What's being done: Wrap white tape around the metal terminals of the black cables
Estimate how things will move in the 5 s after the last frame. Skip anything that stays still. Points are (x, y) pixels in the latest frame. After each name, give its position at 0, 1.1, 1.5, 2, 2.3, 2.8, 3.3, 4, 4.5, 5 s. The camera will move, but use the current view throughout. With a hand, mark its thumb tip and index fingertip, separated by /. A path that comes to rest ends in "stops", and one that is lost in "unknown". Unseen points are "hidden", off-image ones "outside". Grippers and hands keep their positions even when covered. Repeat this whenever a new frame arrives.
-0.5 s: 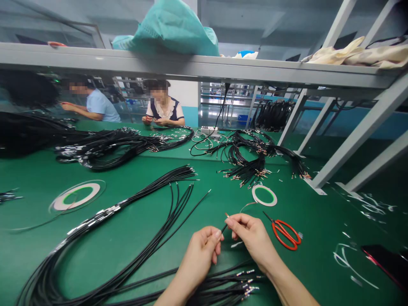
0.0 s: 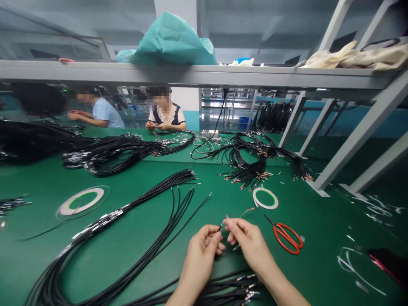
black cable with metal terminal: (219, 229) (221, 236) (222, 237) (223, 237) (224, 237) (223, 236) (220, 234) stops
strip of white tape: (229, 221) (231, 230) (232, 231) (233, 231) (234, 230) (232, 230) (228, 232) (228, 232) stops
left hand: (223, 232)/(223, 233) (224, 240)/(225, 233) (225, 240)/(229, 236) (225, 241)/(233, 236) (224, 241)/(231, 235) (224, 238)/(229, 230) (225, 235)/(225, 228) (224, 231)/(224, 229) (222, 227)/(221, 232) (225, 231)/(221, 231)
right hand: (228, 223)/(224, 224) (228, 232)/(230, 240) (228, 232)/(231, 240) (229, 232)/(232, 239) (229, 231)/(232, 238) (228, 230)/(228, 236) (228, 230)/(230, 239) (227, 230)/(229, 240) (225, 234)/(220, 229) (225, 234)/(224, 243)

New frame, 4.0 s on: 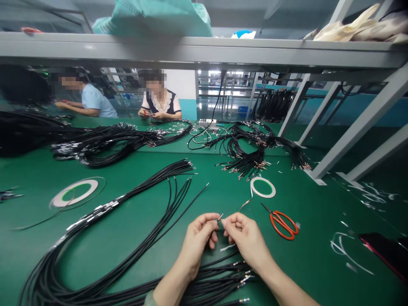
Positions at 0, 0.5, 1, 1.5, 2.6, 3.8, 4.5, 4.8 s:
left hand: (220, 220)/(220, 218) (218, 216)/(217, 220) (222, 220)/(218, 220) (223, 220)/(220, 223) (220, 221)/(221, 230) (221, 223)/(218, 221) stops
right hand: (223, 219)/(225, 228) (221, 223)/(216, 218) (221, 223)/(220, 232) (223, 223)/(221, 231) (223, 219)/(221, 227) (225, 215)/(225, 218) (222, 217)/(220, 221) (225, 213)/(219, 219)

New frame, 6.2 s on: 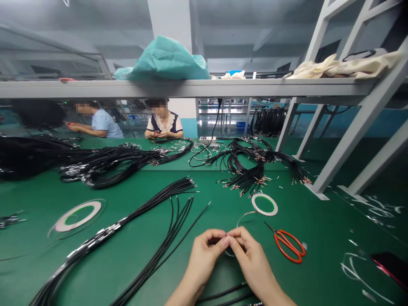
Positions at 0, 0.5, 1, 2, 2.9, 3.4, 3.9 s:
left hand: (228, 237)/(227, 237) (231, 239)/(227, 241) (234, 246)/(226, 234) (225, 235)/(225, 234) (225, 233)/(222, 234) (227, 238)/(227, 242) (221, 232)/(226, 236)

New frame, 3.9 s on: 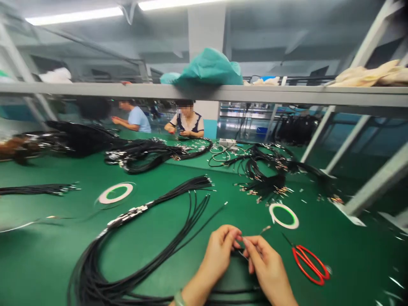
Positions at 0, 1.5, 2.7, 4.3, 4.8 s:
black cable with metal terminal: (207, 224) (214, 221) (246, 243) hidden (239, 234)
strip of white tape: (242, 240) (249, 248) (256, 237) hidden (260, 231)
left hand: (240, 231)/(244, 237) (207, 228)/(211, 228) (248, 243)/(250, 250) unknown
right hand: (247, 244)/(243, 248) (247, 245)/(247, 247) (256, 232)/(259, 233) unknown

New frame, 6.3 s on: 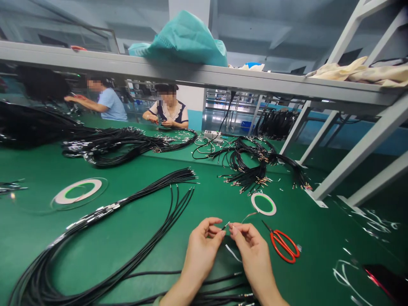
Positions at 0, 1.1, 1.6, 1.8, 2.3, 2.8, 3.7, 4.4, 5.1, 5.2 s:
left hand: (226, 231)/(224, 222) (225, 224)/(225, 230) (227, 232)/(226, 223) (226, 231)/(225, 224) (227, 233)/(229, 229) (228, 235)/(233, 229) (230, 228)/(229, 230) (228, 228)/(226, 223) (228, 227)/(225, 232) (229, 228)/(225, 233)
right hand: (235, 229)/(233, 233) (239, 230)/(237, 230) (231, 231)/(230, 237) (230, 232)/(230, 236) (231, 230)/(232, 235) (231, 230)/(233, 237) (230, 230)/(227, 236) (230, 232)/(225, 232) (230, 230)/(228, 237) (230, 230)/(227, 236)

